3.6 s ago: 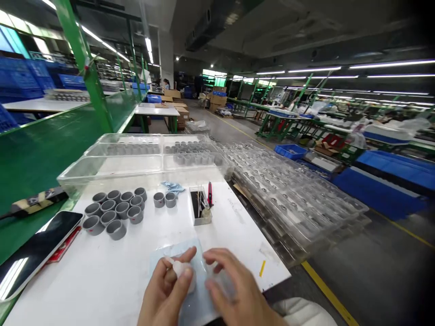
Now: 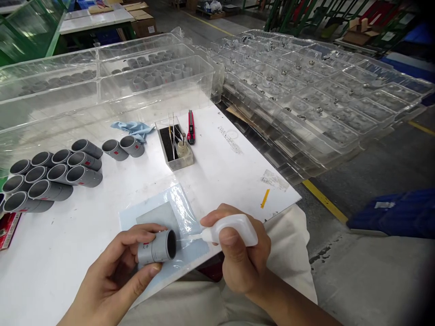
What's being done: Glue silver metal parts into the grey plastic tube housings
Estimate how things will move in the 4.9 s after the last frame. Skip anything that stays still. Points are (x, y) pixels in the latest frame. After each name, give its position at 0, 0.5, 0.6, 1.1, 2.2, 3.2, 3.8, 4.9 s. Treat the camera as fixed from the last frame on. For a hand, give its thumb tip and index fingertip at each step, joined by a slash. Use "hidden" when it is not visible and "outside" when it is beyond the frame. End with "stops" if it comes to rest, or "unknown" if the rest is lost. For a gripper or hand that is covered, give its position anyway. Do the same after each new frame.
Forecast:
white glue bottle: (232, 230) (226, 227) (225, 227) (227, 226) (245, 223) (224, 226) (227, 228) (233, 234)
left hand: (154, 257)/(152, 239) (154, 258)/(150, 242) (155, 258)/(153, 242) (154, 257)/(151, 241) (155, 259)/(150, 232) (153, 258)/(148, 257) (153, 259)/(148, 259) (154, 264)/(142, 273)
right hand: (219, 233)/(202, 227) (208, 227)/(196, 224) (206, 227)/(195, 225) (209, 227)/(196, 224) (243, 219)/(216, 221) (212, 224)/(198, 224) (215, 223)/(199, 231) (220, 230)/(200, 234)

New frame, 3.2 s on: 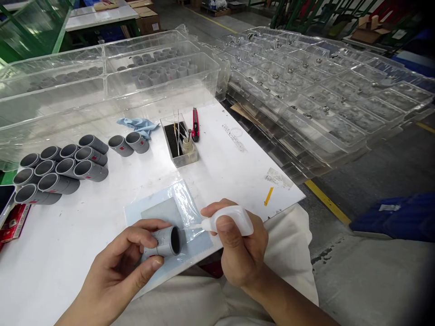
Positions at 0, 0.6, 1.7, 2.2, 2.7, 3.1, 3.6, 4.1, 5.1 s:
white glue bottle: (230, 220) (232, 222) (239, 227) (226, 230) (225, 227) (225, 228) (224, 226) (225, 225) (236, 219)
left hand: (158, 250)/(153, 250) (158, 252)/(154, 251) (158, 256)/(147, 265) (159, 257)/(146, 277) (159, 258)/(145, 278) (160, 257)/(146, 276) (159, 257)/(145, 276) (159, 257)/(146, 278) (160, 261)/(148, 260)
right hand: (218, 217)/(203, 218) (221, 217)/(204, 225) (226, 223)/(206, 228) (210, 225)/(198, 239) (210, 222)/(199, 238) (209, 224)/(198, 236) (210, 221)/(197, 232) (212, 220)/(200, 228) (232, 212)/(209, 217)

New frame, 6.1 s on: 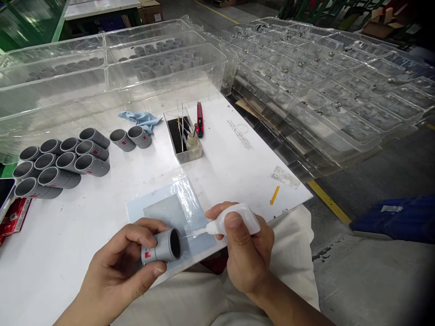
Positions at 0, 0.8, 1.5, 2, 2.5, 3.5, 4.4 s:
white glue bottle: (237, 220) (255, 158) (217, 122) stops
grey plastic tube housing: (161, 247) hidden hidden (156, 239) stops
silver metal part: hidden hidden hidden hidden (222, 199) (191, 229) (172, 238)
right hand: (228, 213)/(210, 219) (249, 153)/(247, 140) (320, 92)/(308, 91) (321, 110)/(327, 108) (226, 203)/(218, 197) (204, 231)/(191, 218) (188, 245)/(174, 231)

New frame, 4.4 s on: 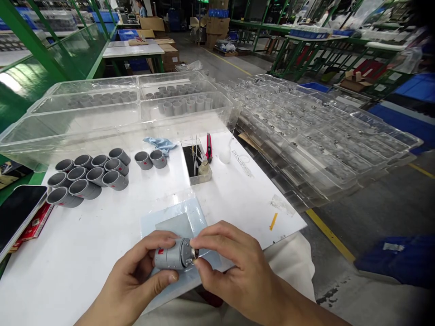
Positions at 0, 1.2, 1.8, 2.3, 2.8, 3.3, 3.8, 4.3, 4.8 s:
grey plastic tube housing: (171, 254) (168, 245) (167, 236) (169, 230) (167, 235) (169, 235) (168, 239) stops
silver metal part: (188, 253) (186, 241) (168, 236) (169, 232) (167, 236) (169, 237) (169, 240) stops
thin metal applicator tool: hidden hidden (210, 160) (205, 152) (166, 219) (186, 210) (200, 162) (168, 230) (214, 173)
left hand: (174, 266)/(173, 246) (174, 253)/(163, 235) (175, 240)/(170, 220) (176, 237)/(172, 215) (175, 240)/(173, 218) (176, 242)/(172, 221) (178, 243)/(171, 225) (180, 246)/(168, 232) (181, 248)/(166, 232)
right hand: (200, 260)/(190, 246) (190, 240)/(180, 235) (209, 163)/(209, 158) (205, 160)/(201, 156) (168, 221)/(162, 220) (196, 207)/(183, 203) (203, 159)/(204, 161) (173, 229)/(161, 226) (217, 177)/(210, 174)

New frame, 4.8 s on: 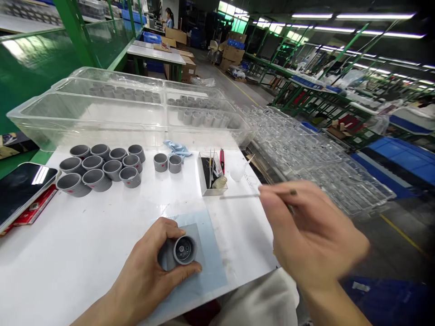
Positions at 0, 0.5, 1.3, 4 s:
grey plastic tube housing: (181, 252) (182, 260) (182, 266) hidden
thin metal applicator tool: (257, 195) (227, 174) (204, 255) hidden
left hand: (194, 260)/(181, 241) (192, 265)/(186, 249) (191, 266)/(190, 253) (186, 168)/(183, 172)
right hand: (256, 198)/(257, 196) (231, 175)/(229, 177) (204, 258)/(197, 262) (251, 252)/(266, 262)

